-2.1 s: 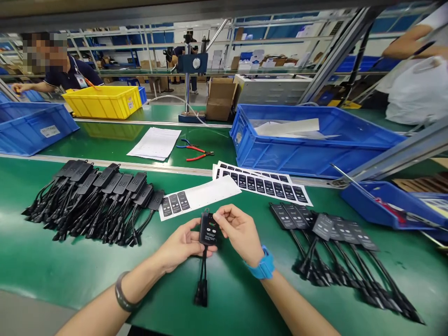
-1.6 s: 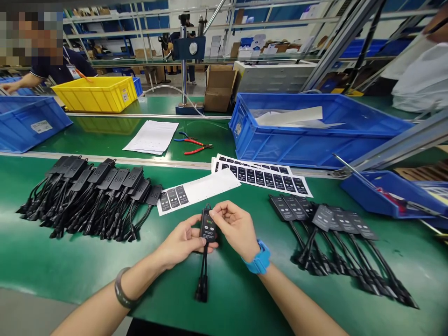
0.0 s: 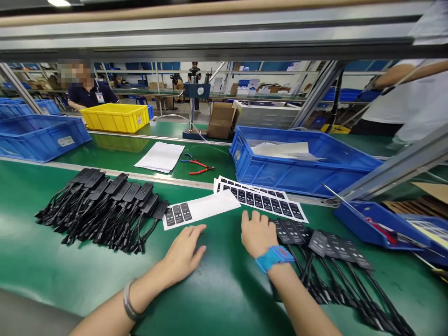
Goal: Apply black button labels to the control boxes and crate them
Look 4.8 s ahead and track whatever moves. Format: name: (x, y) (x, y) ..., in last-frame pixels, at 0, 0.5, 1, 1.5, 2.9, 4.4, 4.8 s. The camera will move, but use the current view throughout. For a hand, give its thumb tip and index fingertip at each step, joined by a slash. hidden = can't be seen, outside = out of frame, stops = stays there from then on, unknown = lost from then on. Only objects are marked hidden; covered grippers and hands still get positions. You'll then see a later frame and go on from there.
black control box with cables: (236, 232) (269, 230) stops
black control box with cables: (160, 209) (160, 209) (170, 208) (197, 223) (207, 236) (302, 235) (302, 235)
black control box with cables: (150, 203) (150, 203) (150, 203) (150, 203) (150, 203) (150, 203) (145, 193)
black button label: (236, 232) (269, 230) stops
black button label: (186, 212) (184, 211) (214, 217) (213, 231) (208, 236) (302, 235) (302, 235)
black button label: (178, 214) (178, 214) (178, 214) (178, 214) (178, 214) (182, 211) (202, 214)
left hand: (203, 246)/(207, 227) (178, 230)/(184, 216) (163, 216)/(165, 208) (202, 232)/(200, 226) (211, 244)/(208, 235) (174, 224)/(178, 225) (157, 206)/(156, 194)
right hand: (246, 230)/(241, 213) (186, 206)/(184, 206) (225, 213)/(225, 218) (218, 220)/(220, 225) (208, 230)/(215, 221) (183, 209)/(181, 206) (215, 209)/(215, 213)

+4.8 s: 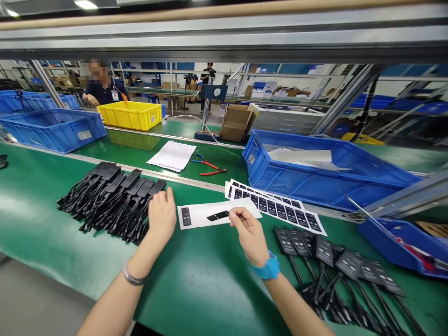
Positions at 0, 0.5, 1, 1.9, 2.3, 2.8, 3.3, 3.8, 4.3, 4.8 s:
black control box with cables: (158, 189) (179, 195) (217, 233) (224, 243) (225, 243) (218, 234) (214, 234) (266, 243) (330, 253) (330, 253)
black button label: (218, 216) (224, 229) (227, 238) (226, 243) (226, 243) (218, 234) (214, 234) (266, 243) (330, 253) (330, 253)
left hand: (170, 204)/(170, 192) (179, 204)/(176, 189) (223, 246)/(220, 232) (232, 255)/(228, 243) (231, 254)/(230, 241) (219, 238)/(219, 233) (220, 236)/(216, 231) (223, 255)/(221, 230) (223, 264)/(221, 225) (223, 267)/(223, 229)
right hand: (230, 212)/(229, 216) (234, 224)/(234, 227) (233, 225)/(233, 228) (229, 231)/(229, 233) (229, 230)/(229, 232) (215, 242)/(221, 219) (218, 240)/(214, 218) (282, 226)/(283, 216) (183, 215)/(188, 202) (188, 211)/(186, 213)

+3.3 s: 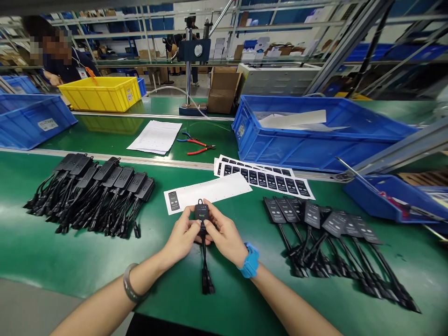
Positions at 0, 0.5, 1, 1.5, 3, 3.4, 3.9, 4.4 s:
black control box with cables: (202, 216) (255, 217) (318, 218) stops
black control box with cables: (137, 183) (137, 183) (137, 183) (137, 183) (207, 219) (210, 221) (212, 222) (208, 221)
black button label: (202, 216) (254, 217) (318, 218) stops
black button label: (174, 201) (174, 201) (174, 201) (173, 202) (212, 221) (211, 222) (214, 223) (209, 222)
left hand: (207, 218)/(203, 212) (212, 235)/(209, 210) (213, 243)/(209, 205) (213, 245)/(211, 208) (212, 236)/(209, 213) (215, 236)/(213, 218) (216, 234)/(213, 218) (211, 231)/(209, 219)
right hand: (205, 221)/(201, 199) (271, 197)/(272, 186) (170, 200)/(174, 186) (175, 196)/(172, 198) (215, 206)/(215, 209) (212, 209)/(213, 211) (213, 210)/(213, 213) (208, 213)/(216, 196)

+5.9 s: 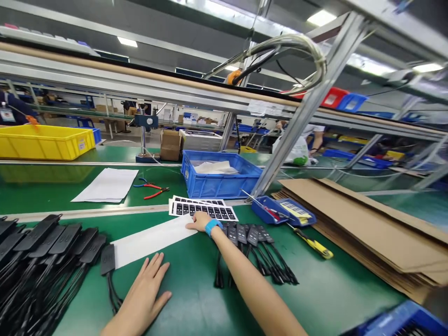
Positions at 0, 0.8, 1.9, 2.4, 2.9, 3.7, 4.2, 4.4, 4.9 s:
white backing sheet with few labels: (154, 240) (215, 168) stops
white sheet full of black labels: (205, 212) (205, 212) (170, 210) (185, 235) (174, 247) (172, 269) (168, 270) (169, 267) (172, 262)
left hand: (166, 288)/(170, 265) (166, 288)/(172, 264) (147, 253)/(139, 229) (142, 252)/(146, 247) (141, 265)/(144, 270) (129, 279)/(131, 280) (145, 266)/(142, 267) (145, 268)/(144, 267) (161, 284)/(164, 271)
right hand: (186, 220)/(191, 220) (215, 177)/(214, 177) (180, 215)/(177, 219) (220, 240)/(216, 229) (169, 268)/(164, 261) (159, 272)/(158, 280) (155, 269)/(157, 272) (175, 279)/(166, 256) (175, 277)/(174, 279)

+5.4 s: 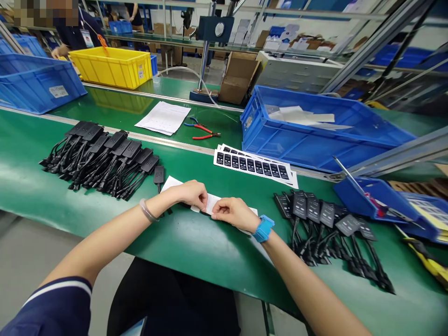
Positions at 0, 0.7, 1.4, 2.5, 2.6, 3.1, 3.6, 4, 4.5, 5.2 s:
black button label: hidden hidden hidden (230, 175) (228, 175) (224, 168) (217, 169) (249, 162) (229, 171) (225, 193)
white sheet full of black labels: (212, 203) (215, 204) (226, 188) (207, 163) (205, 163) (197, 161) (195, 162) (190, 163) stops
left hand: (203, 210)/(203, 209) (211, 206)/(205, 204) (192, 195)/(202, 178) (223, 178)/(223, 186) (220, 179)/(220, 184) (218, 175)/(218, 178) (224, 177)/(220, 181) (215, 174)/(216, 179) (227, 182)/(227, 182) (225, 196)/(234, 199)
right hand: (212, 216)/(214, 217) (236, 216)/(236, 221) (253, 195)/(250, 202) (234, 175)/(242, 168) (232, 176)/(240, 170) (224, 180)/(222, 175) (222, 181)/(219, 181) (259, 166)/(256, 172) (241, 176)/(241, 180) (235, 181)/(232, 182)

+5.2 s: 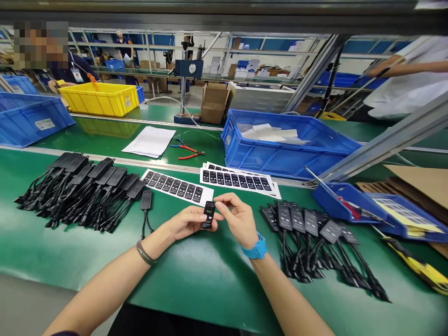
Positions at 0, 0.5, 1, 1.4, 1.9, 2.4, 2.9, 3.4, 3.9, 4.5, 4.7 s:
black control box with cables: (146, 199) (141, 191) (188, 211) (197, 215) (200, 217) (200, 218) (201, 218) (194, 211) (193, 212) hidden hidden
black button label: (209, 215) (219, 197) (212, 206) (204, 220) (202, 222) (203, 224) (203, 224) (196, 217) (195, 216) hidden hidden
left hand: (208, 218)/(218, 220) (160, 198)/(154, 187) (201, 212)/(198, 210) (205, 234)/(205, 213) (206, 238)/(210, 217) (207, 236)/(210, 217) (207, 237)/(210, 216) (195, 216)/(203, 210) (200, 218)/(201, 210) (181, 207)/(185, 197) (182, 209)/(185, 199)
right hand: (217, 201)/(214, 203) (232, 195)/(230, 197) (222, 199)/(223, 203) (207, 206)/(211, 211) (204, 211)/(207, 215) (205, 212)/(208, 215) (207, 212)/(209, 217) (191, 230)/(197, 202) (198, 220)/(194, 201) (259, 213)/(264, 202) (230, 197)/(228, 193)

